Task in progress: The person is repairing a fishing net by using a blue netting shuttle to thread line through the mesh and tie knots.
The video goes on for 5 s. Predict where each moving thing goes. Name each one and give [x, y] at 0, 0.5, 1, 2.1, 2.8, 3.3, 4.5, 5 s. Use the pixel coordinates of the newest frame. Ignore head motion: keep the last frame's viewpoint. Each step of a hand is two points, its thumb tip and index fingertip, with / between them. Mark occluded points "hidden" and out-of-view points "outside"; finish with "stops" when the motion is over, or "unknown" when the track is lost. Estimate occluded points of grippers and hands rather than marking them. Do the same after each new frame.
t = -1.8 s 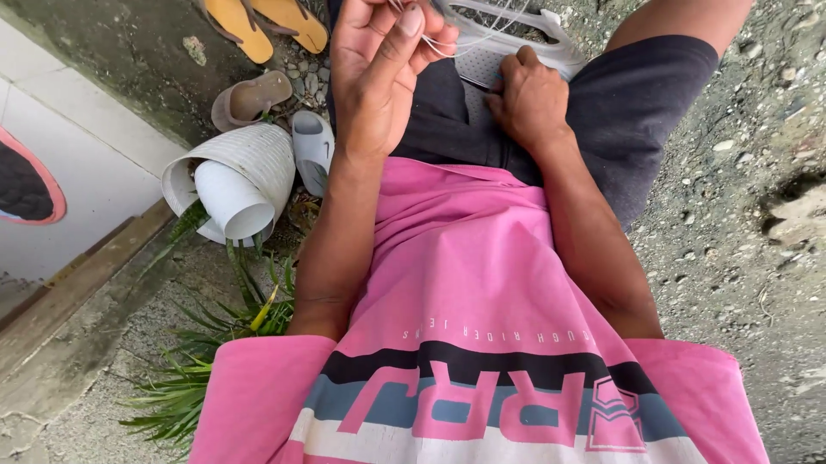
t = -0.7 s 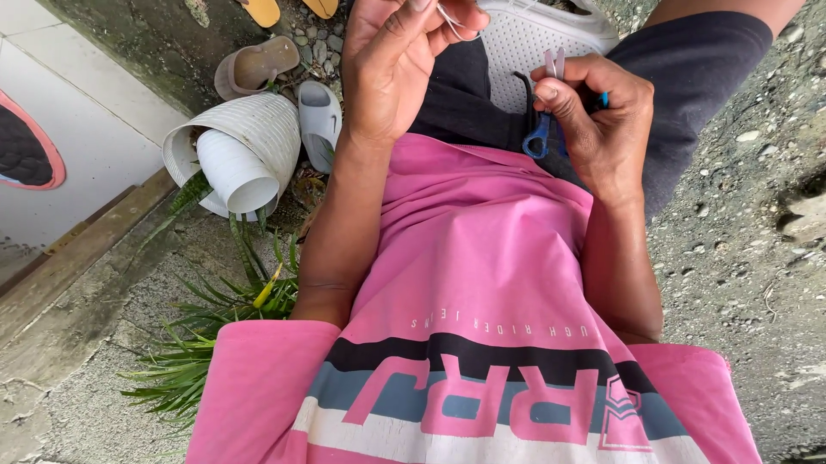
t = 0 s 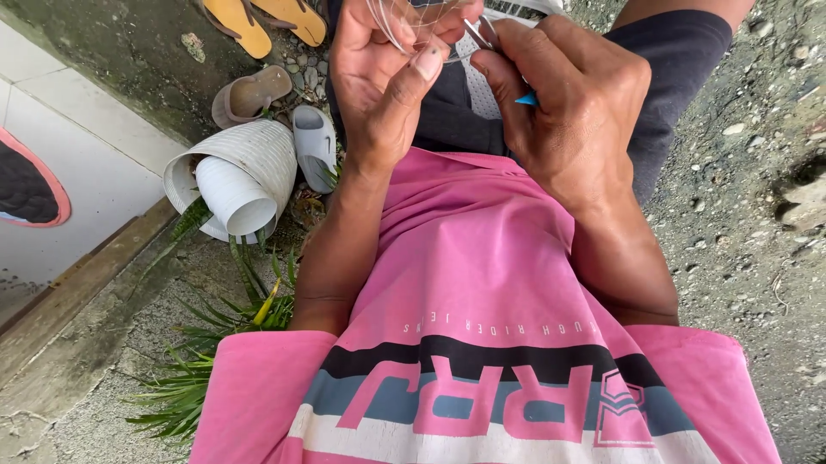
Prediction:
blue-handled scissors: [488, 44] [494, 62] [498, 86] [503, 123] [511, 110] [479, 83] [543, 84] [552, 61]
blue netting shuttle: [528, 101] [547, 112] [538, 74] [563, 94] [569, 110] [530, 120] [595, 62] [619, 39]
clear fishing net with white edge line: [416, 28] [423, 37] [420, 35] [425, 54] [446, 76] [432, 74] hidden outside
left hand: [434, 53]/[407, 42] [438, 62]/[414, 50] [440, 59]/[420, 51] [397, 41]/[400, 30] [450, 38]/[450, 45] [417, 43]/[426, 47] [433, 2]/outside outside
right hand: [480, 43]/[492, 33] [484, 65]/[492, 62] [475, 32]/[525, 85] [482, 90]/[496, 97] [488, 90]/[507, 91] [465, 78]/[487, 77] [527, 46]/[526, 47] [599, 11]/[591, 17]

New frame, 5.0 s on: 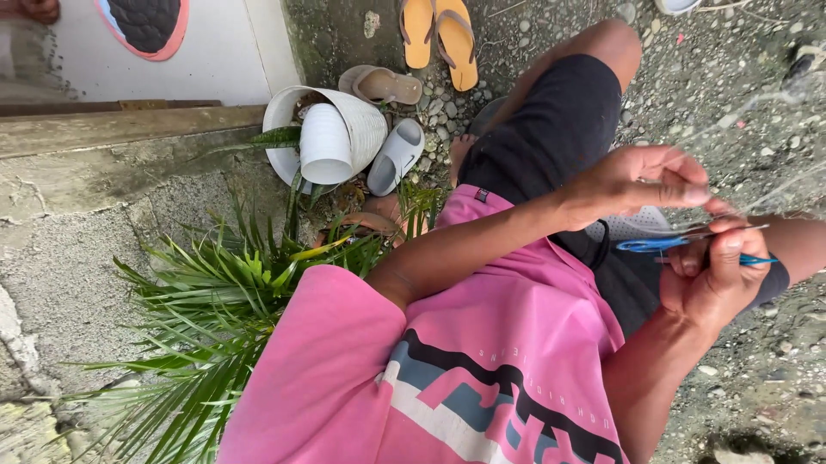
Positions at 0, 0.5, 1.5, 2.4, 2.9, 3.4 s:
blue-handled scissors: [671, 241] [677, 267] [708, 278] [687, 258] [689, 259] [682, 257]
blue netting shuttle: [729, 260] [721, 288] [763, 306] [740, 279] [743, 282] [735, 280]
clear fishing net with white edge line: [736, 206] [706, 237] [685, 223] [653, 215] [656, 225] [662, 215]
left hand: [696, 193]/[699, 185] [690, 168]/[694, 166] [689, 170]/[692, 166] [648, 198]/[646, 187] [662, 177]/[668, 187] [659, 201]/[657, 182]
right hand: [730, 235]/[716, 233] [736, 265]/[724, 259] [772, 285]/[752, 273] [750, 251]/[727, 248] [749, 252]/[724, 247] [737, 250]/[719, 271]

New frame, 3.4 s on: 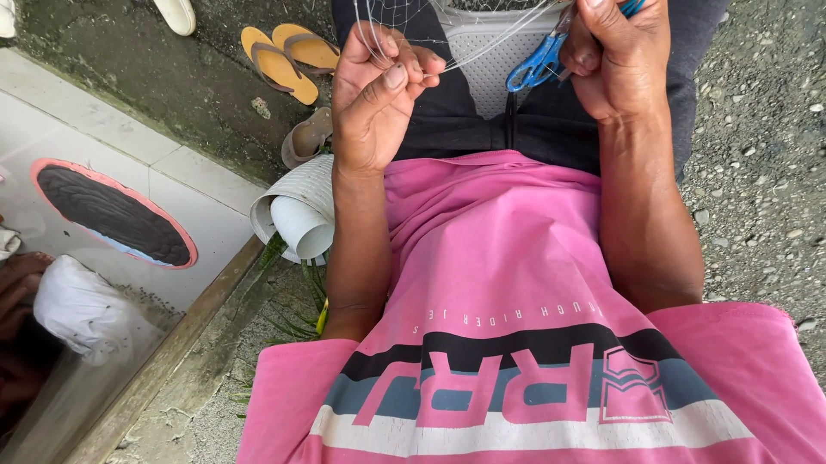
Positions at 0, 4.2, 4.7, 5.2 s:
blue netting shuttle: [619, 18] hidden [543, 34] outside
clear fishing net with white edge line: [454, 59] outside outside outside
left hand: [401, 74]/[390, 57] outside [518, 44]/outside [558, 11]/outside

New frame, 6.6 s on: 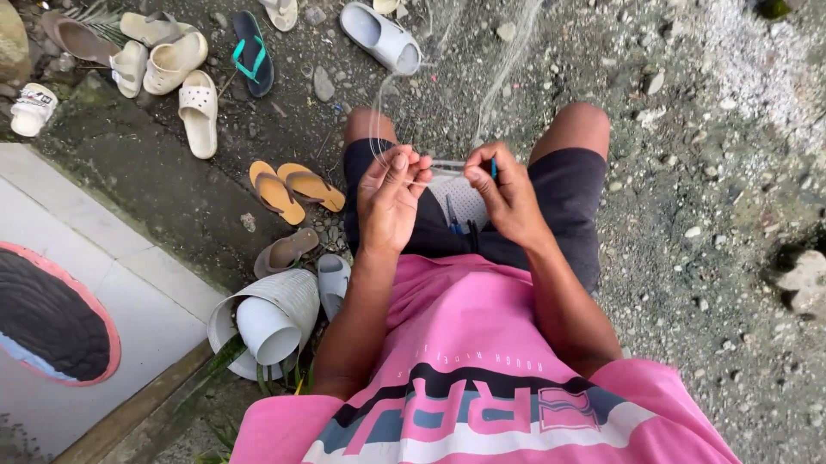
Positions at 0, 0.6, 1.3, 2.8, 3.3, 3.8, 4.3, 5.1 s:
blue netting shuttle: [493, 169] [528, 188] [513, 182] [462, 193] [416, 292] [555, 281] [498, 207] [587, 149]
clear fishing net with white edge line: [432, 152] [449, 176] [466, 166] [433, 182] [422, 181] [421, 176] [458, 157] [558, 107]
left hand: [403, 160]/[409, 148] [435, 170]/[441, 162] [458, 180]/[464, 171] [440, 199]/[443, 199] [435, 204]/[441, 202] [429, 197]/[436, 195] [474, 171]/[482, 163] [587, 137]/[598, 126]
right hand: [469, 170]/[470, 168] [499, 174]/[500, 173] [485, 172]/[485, 174] [457, 199]/[458, 181] [411, 311]/[412, 309] [580, 325]/[614, 338] [502, 199]/[501, 173] [587, 162]/[591, 119]

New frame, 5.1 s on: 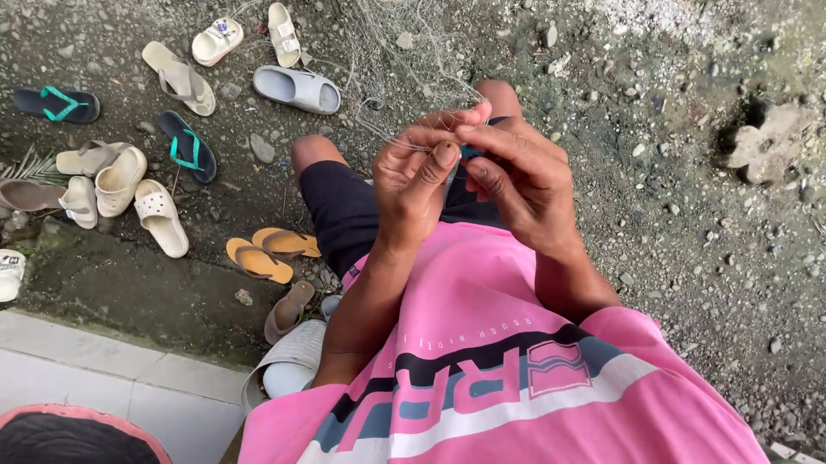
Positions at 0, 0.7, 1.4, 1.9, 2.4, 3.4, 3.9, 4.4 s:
blue netting shuttle: [470, 155] [487, 102] [481, 115] [501, 133] [557, 118] [526, 76] [463, 109] [445, 90]
clear fishing net with white edge line: [432, 135] [435, 82] [436, 90] [421, 92] [392, 91] [383, 102] [381, 93] [404, 90]
left hand: [461, 150]/[468, 137] [472, 98]/[480, 84] [478, 103]/[482, 89] [445, 101]/[456, 94] [414, 96]/[425, 87] [401, 117]/[414, 116] [403, 98]/[415, 123] [421, 90]/[433, 110]
right hand: [475, 164]/[463, 132] [490, 110]/[483, 68] [486, 114]/[475, 86] [508, 143]/[501, 113] [536, 121]/[531, 98] [490, 90]/[469, 103] [445, 108]/[437, 87] [447, 98]/[437, 62]

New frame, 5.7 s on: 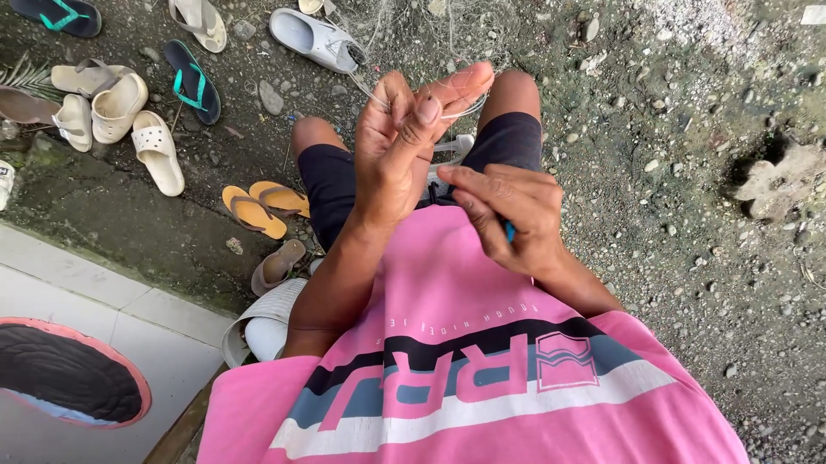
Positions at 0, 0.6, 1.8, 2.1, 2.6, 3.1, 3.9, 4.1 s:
blue netting shuttle: [507, 227] [501, 81] [586, 146] [505, 139] [476, 202] [483, 107] [469, 260] [484, 143]
clear fishing net with white edge line: [432, 106] [426, 118] [395, 105] [394, 103] [410, 103] [421, 109] [401, 125] [373, 130]
left hand: [433, 108]/[409, 123] [424, 128]/[409, 120] [425, 122]/[395, 109] [420, 104]/[394, 102] [431, 102]/[403, 104] [450, 113]/[421, 107] [453, 143]/[394, 113] [358, 117]/[363, 110]
right hand: [459, 193]/[446, 171] [471, 81]/[443, 73] [589, 166]/[565, 81] [479, 136]/[505, 111] [441, 163]/[434, 136] [498, 84]/[511, 83] [400, 304]/[382, 309] [509, 113]/[479, 121]

